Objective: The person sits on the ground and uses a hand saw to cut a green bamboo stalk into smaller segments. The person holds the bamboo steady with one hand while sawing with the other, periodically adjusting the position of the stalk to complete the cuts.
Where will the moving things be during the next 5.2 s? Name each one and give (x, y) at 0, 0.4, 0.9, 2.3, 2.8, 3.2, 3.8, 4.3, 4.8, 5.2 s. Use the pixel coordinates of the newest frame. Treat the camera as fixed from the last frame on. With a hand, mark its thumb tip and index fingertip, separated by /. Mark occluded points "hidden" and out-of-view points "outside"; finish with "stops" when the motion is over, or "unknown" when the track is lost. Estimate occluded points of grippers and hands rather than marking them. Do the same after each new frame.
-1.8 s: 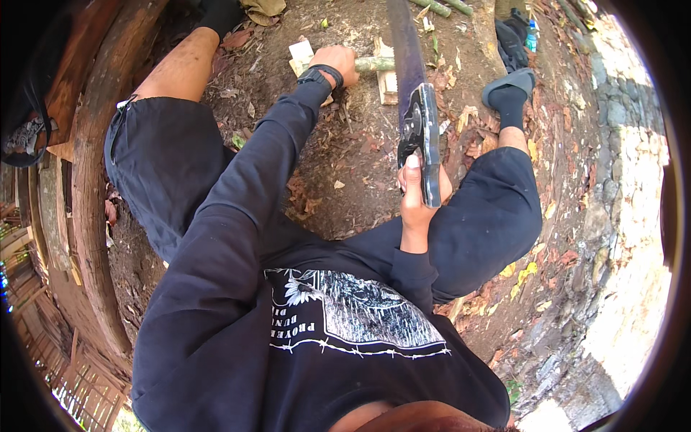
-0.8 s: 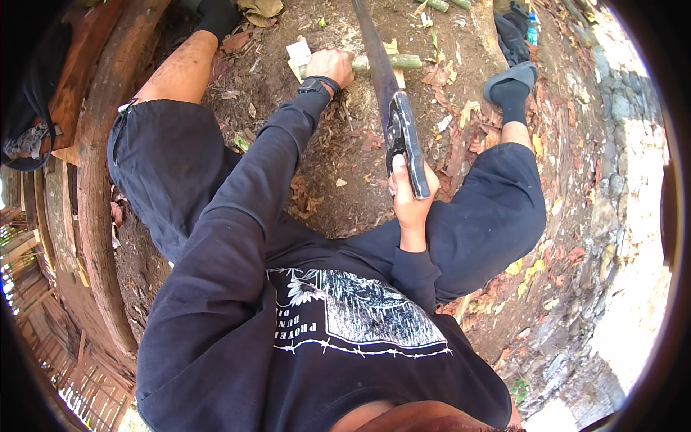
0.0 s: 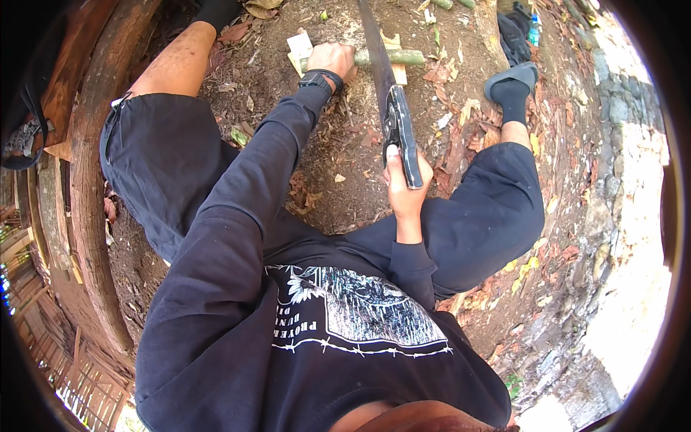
hand saw with black handle: (390, 89) (387, 96) (399, 108) (397, 128) (405, 142) (382, 76) (384, 92) (406, 118) stops
green bamboo stalk: (363, 58) (365, 62) (356, 46) (354, 35) (357, 51) (360, 53) (361, 60) (355, 47) (358, 53) (354, 63)
left hand: (351, 64)/(345, 60) (350, 63)/(342, 59) (354, 57)/(345, 39) (348, 50)/(330, 42) (348, 62)/(334, 53) (351, 64)/(340, 54) (349, 66)/(340, 56) (345, 58)/(332, 50) (359, 63)/(345, 46) (351, 71)/(345, 50)
right hand: (390, 149)/(388, 151) (384, 161)/(384, 167) (400, 174)/(399, 179) (399, 194)/(400, 203) (412, 210)/(411, 209) (380, 137)/(380, 139) (382, 145)/(383, 155) (402, 190)/(403, 195) stops

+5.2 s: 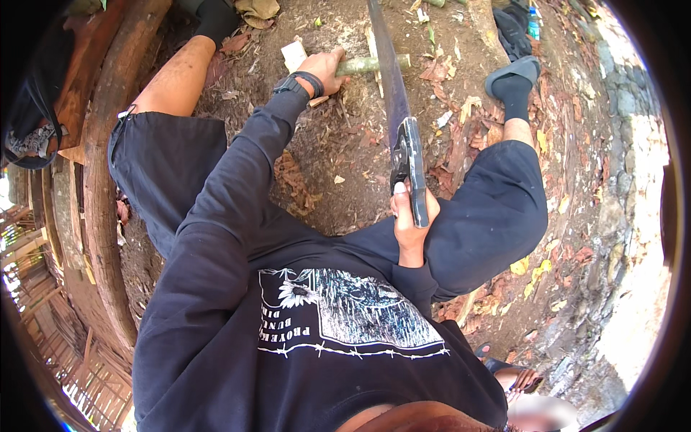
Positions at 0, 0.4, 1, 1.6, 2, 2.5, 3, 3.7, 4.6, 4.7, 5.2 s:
hand saw with black handle: (399, 117) (394, 117) (387, 113) (376, 113) (372, 86) (378, 93) (366, 76) (376, 124) (374, 108) (379, 132) (378, 120)
green bamboo stalk: (350, 67) (349, 65) (345, 58) stops
left hand: (347, 75)/(340, 55) (345, 74)/(338, 55) (341, 69)/(323, 64) (342, 67)/(327, 62) (342, 63)/(330, 58) stops
right hand: (398, 186)/(401, 190) (393, 186)/(395, 190) (390, 185)/(392, 186) (379, 178)/(380, 185) (375, 145)/(376, 154) (386, 151)/(387, 163) (369, 127)/(370, 140) (380, 192)/(380, 191) (377, 168)/(378, 172) (381, 195)/(379, 192) (385, 186)/(385, 185)

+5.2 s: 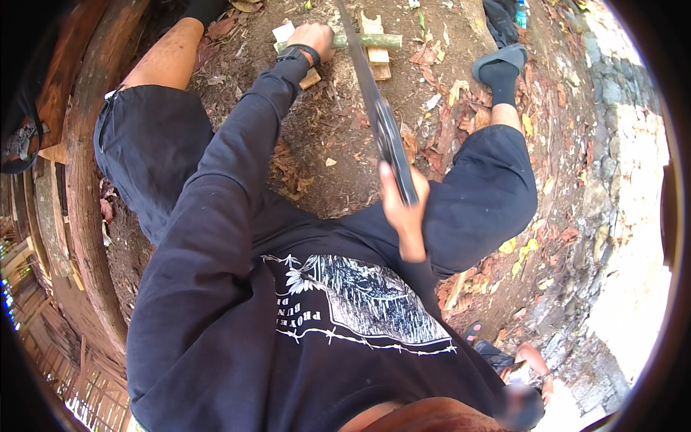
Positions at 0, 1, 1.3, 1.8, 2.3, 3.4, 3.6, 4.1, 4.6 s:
hand saw with black handle: (376, 103) (356, 59) (359, 81) (367, 72) (422, 103) (497, 115) (497, 118) (496, 121) (487, 110)
green bamboo stalk: (341, 40) (338, 29) (340, 37) (339, 35) (337, 17) (338, 36) stops
left hand: (332, 46)/(322, 41) (328, 39)/(318, 36) (328, 46)/(320, 43) (333, 43)/(321, 38) (340, 25)/(328, 17) outside/(302, 1) (326, 44)/(318, 42) (324, 19)/(314, 17) (336, 47)/(328, 33)
right hand: (382, 167)/(381, 166) (359, 105)/(361, 114) (357, 145)/(361, 155) (372, 133)/(373, 128) (424, 176)/(422, 176) (483, 169)/(481, 177) (485, 168)/(482, 177) (485, 169)/(481, 177) (476, 166)/(472, 174)

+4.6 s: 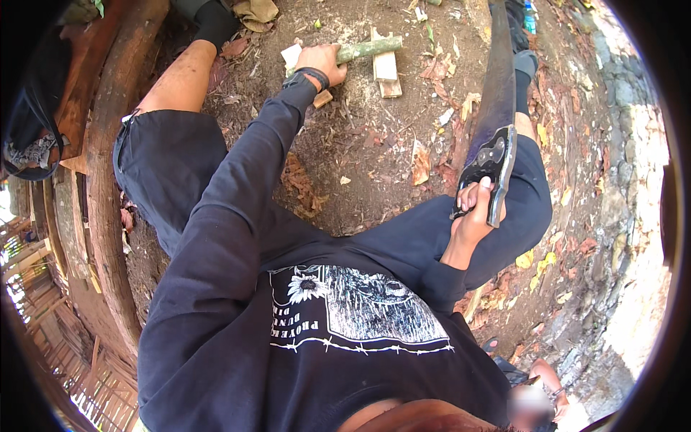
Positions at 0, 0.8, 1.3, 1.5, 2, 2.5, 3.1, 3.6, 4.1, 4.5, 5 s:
hand saw with black handle: (494, 121) (388, 97) (403, 97) (385, 103) (366, 75) (381, 143) (380, 107) (368, 80) stops
left hand: (344, 65)/(336, 51) (347, 56)/(331, 42) (344, 64)/(333, 54) (342, 64)/(325, 59) (337, 63)/(326, 59) (340, 55)/(327, 52) (338, 72)/(334, 64) (337, 64)/(329, 61) (340, 68)/(332, 63) (340, 63)/(332, 61) (341, 68)/(338, 68)
right hand: (485, 180)/(482, 188) (398, 162)/(399, 168) (409, 168)/(408, 173) (396, 169)/(395, 176) (372, 129)/(373, 139) (386, 210)/(388, 215) (388, 171)/(388, 176) (375, 138)/(378, 145) stops

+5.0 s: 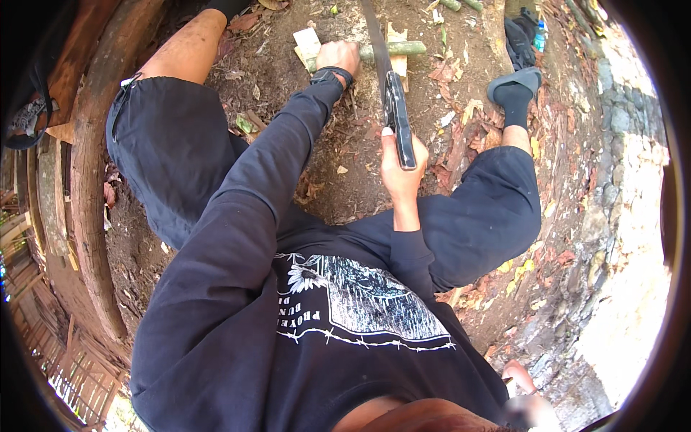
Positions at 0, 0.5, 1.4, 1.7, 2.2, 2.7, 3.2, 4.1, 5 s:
hand saw with black handle: (388, 78) (403, 131) (390, 92) (395, 97) (443, 114) (456, 124) (476, 136) (479, 143) (469, 127)
green bamboo stalk: (366, 53) (365, 51) (370, 48) (363, 40) (364, 40) (355, 36) (353, 25) (363, 36) (365, 46)
left hand: (353, 56)/(349, 56) (354, 58)/(345, 51) (355, 54)/(348, 50) (350, 47)/(344, 43) (349, 45)/(346, 44) (346, 44)/(336, 36) (344, 35)/(334, 29) (348, 33)/(343, 29) (357, 56)/(355, 42)
right hand: (387, 131)/(387, 141) (401, 191)/(400, 194) (385, 157)/(386, 159) (398, 162)/(399, 172) (433, 181)/(434, 184) (447, 181)/(447, 182) (464, 186)/(461, 188) (472, 187)/(467, 197) (456, 183)/(453, 186)

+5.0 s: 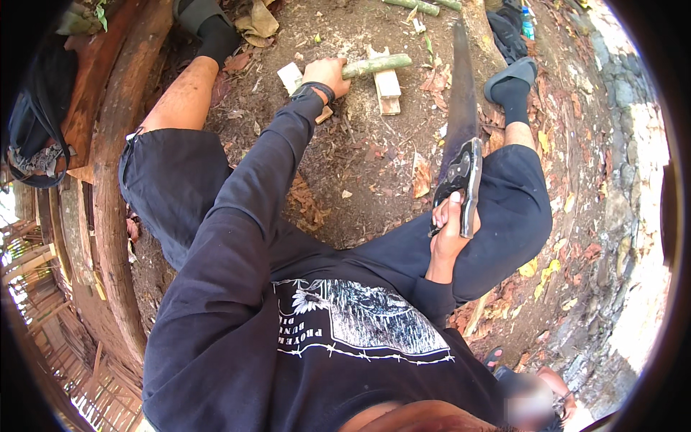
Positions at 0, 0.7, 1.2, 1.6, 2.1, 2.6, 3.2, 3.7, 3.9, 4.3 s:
hand saw with black handle: (460, 135) (441, 129) (443, 128) stops
green bamboo stalk: (353, 70) (288, 66) (307, 72) (306, 68) (329, 67) (301, 58) (278, 62) (299, 79) (303, 84) (339, 60)
pale notched wooden block: (296, 83) (296, 83) (318, 99) (306, 86) (306, 83) (307, 92) (307, 92) (301, 93) (301, 93) hidden
left hand: (347, 81)/(344, 67) (299, 74)/(276, 77) (319, 92)/(293, 86) (307, 86)/(294, 70) (332, 72)/(318, 60) (312, 66)/(296, 58) (293, 69)/(277, 64) (315, 101)/(282, 86) (312, 95)/(288, 83) (345, 64)/(327, 54)
right hand: (455, 194)/(453, 198) (441, 193)/(437, 201) (440, 194)/(438, 199) (441, 193)/(441, 197) (441, 194)/(440, 198) (443, 196)/(441, 199) (441, 195)/(439, 200) (442, 194)/(441, 199) (442, 194)/(438, 198) (445, 193)/(443, 204)

